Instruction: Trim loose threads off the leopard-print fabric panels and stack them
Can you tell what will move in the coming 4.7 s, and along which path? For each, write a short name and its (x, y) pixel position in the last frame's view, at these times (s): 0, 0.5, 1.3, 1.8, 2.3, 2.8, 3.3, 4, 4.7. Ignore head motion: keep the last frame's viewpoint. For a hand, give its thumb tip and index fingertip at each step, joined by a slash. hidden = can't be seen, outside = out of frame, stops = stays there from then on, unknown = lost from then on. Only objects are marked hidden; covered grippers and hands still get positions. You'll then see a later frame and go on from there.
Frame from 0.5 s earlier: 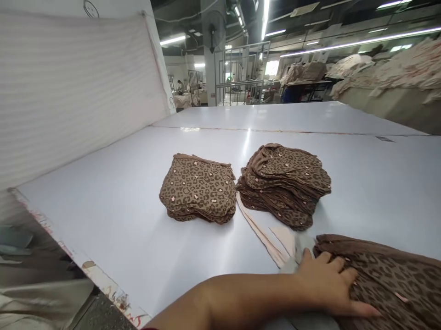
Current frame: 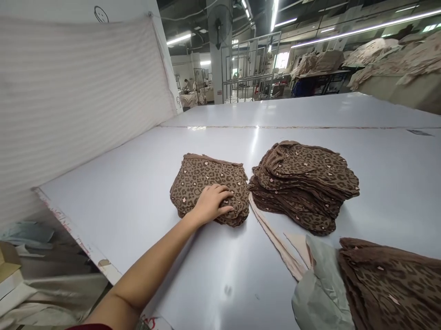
leopard-print fabric panel: (209, 183) (240, 261) (253, 296) (254, 298) (254, 297) (253, 299) stops
left hand: (236, 206)/(236, 196) (286, 305)/(286, 298) outside outside outside/(290, 329) outside outside outside outside

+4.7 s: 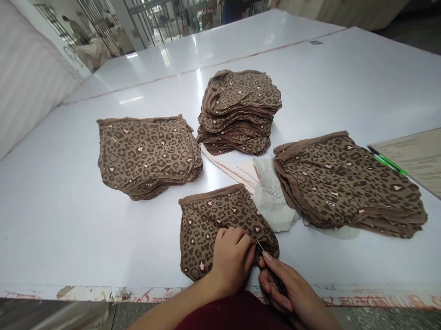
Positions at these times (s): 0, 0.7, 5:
left hand: (251, 245)/(253, 248) (250, 245)/(252, 251) (155, 154)/(158, 156)

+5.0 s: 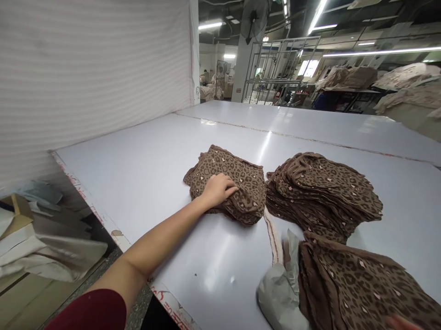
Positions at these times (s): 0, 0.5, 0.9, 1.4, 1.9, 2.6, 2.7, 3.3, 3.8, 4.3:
black thread snips: hidden (293, 324) (280, 328) outside (249, 329) outside outside outside outside outside
leopard-print fabric panel: (229, 182) (222, 271) (221, 275) (213, 273) stops
left hand: (237, 187)/(236, 188) (239, 296)/(242, 294) (237, 302)/(241, 297) (233, 304)/(237, 291) (234, 298)/(235, 299) (234, 315)/(239, 306) (234, 310)/(238, 308) (230, 310)/(233, 316) (231, 312)/(232, 319) (232, 312)/(231, 320)

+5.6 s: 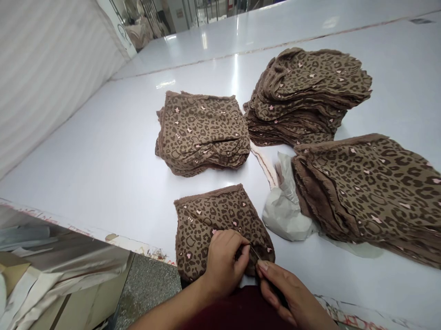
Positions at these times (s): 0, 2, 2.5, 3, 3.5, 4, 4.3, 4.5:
black thread snips: (260, 262) hidden hidden (277, 198) (283, 233) (280, 245) (277, 255) (276, 260)
leopard-print fabric panel: (218, 227) (396, 198) (358, 187) stops
leopard-print fabric panel: (206, 129) (206, 129) (206, 130) (224, 199) (223, 222) stops
left hand: (244, 246)/(248, 249) (334, 186)/(314, 172) (223, 135)/(222, 132) (242, 202)/(234, 201) (258, 236)/(256, 234) (257, 237)/(257, 233) (258, 239)/(258, 236) (256, 239)/(259, 237)

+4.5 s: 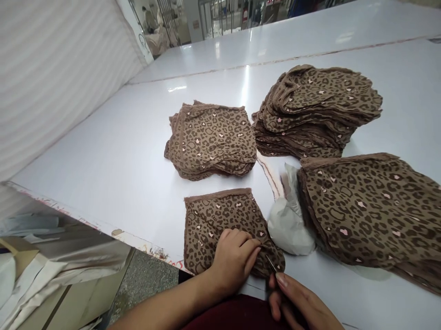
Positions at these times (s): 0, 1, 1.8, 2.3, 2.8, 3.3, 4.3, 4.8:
black thread snips: (276, 270) (259, 252) (257, 249) (256, 250) (256, 251) (277, 246) (302, 235) (302, 231)
leopard-print fabric panel: (226, 229) (214, 224) (213, 222) (213, 221) (213, 221) (214, 222) (237, 234) (396, 217)
left hand: (257, 248)/(260, 246) (243, 236)/(246, 238) (241, 236)/(244, 238) (241, 237)/(246, 239) (241, 238)/(245, 239) (238, 236)/(240, 240) (208, 215)/(207, 215) (334, 192)/(319, 179)
right hand: (276, 271)/(265, 292) (258, 249)/(251, 264) (255, 242)/(248, 260) (252, 242)/(248, 260) (251, 244)/(257, 269) (258, 242)/(267, 244) (290, 240)/(281, 218) unknown

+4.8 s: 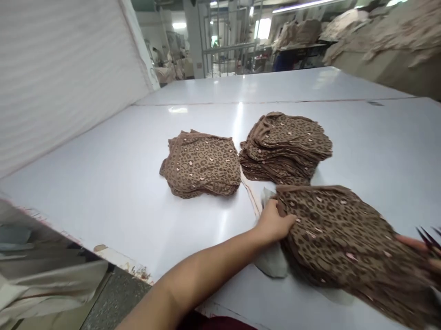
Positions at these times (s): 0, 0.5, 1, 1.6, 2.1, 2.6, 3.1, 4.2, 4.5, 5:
black thread snips: (272, 248) (273, 245) (274, 242) (259, 260) (262, 267) (261, 279) (249, 278) stops
leopard-print fabric panel: (338, 237) (318, 226) stops
leopard-print fabric panel: (204, 161) (206, 162) (205, 169) (204, 244) stops
left hand: (298, 214)/(288, 203) (217, 174)/(215, 167) (212, 179)/(211, 185) (231, 263)/(226, 254) (225, 257)/(229, 259) (233, 263)/(234, 266) (232, 264)/(233, 263) (233, 267)/(236, 267) stops

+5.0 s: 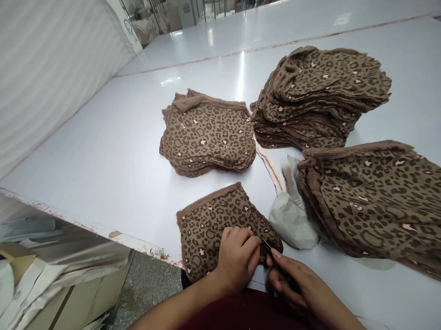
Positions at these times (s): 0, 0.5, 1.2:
right hand: (272, 248)/(267, 267) (268, 250)/(279, 281) (275, 251)/(271, 272)

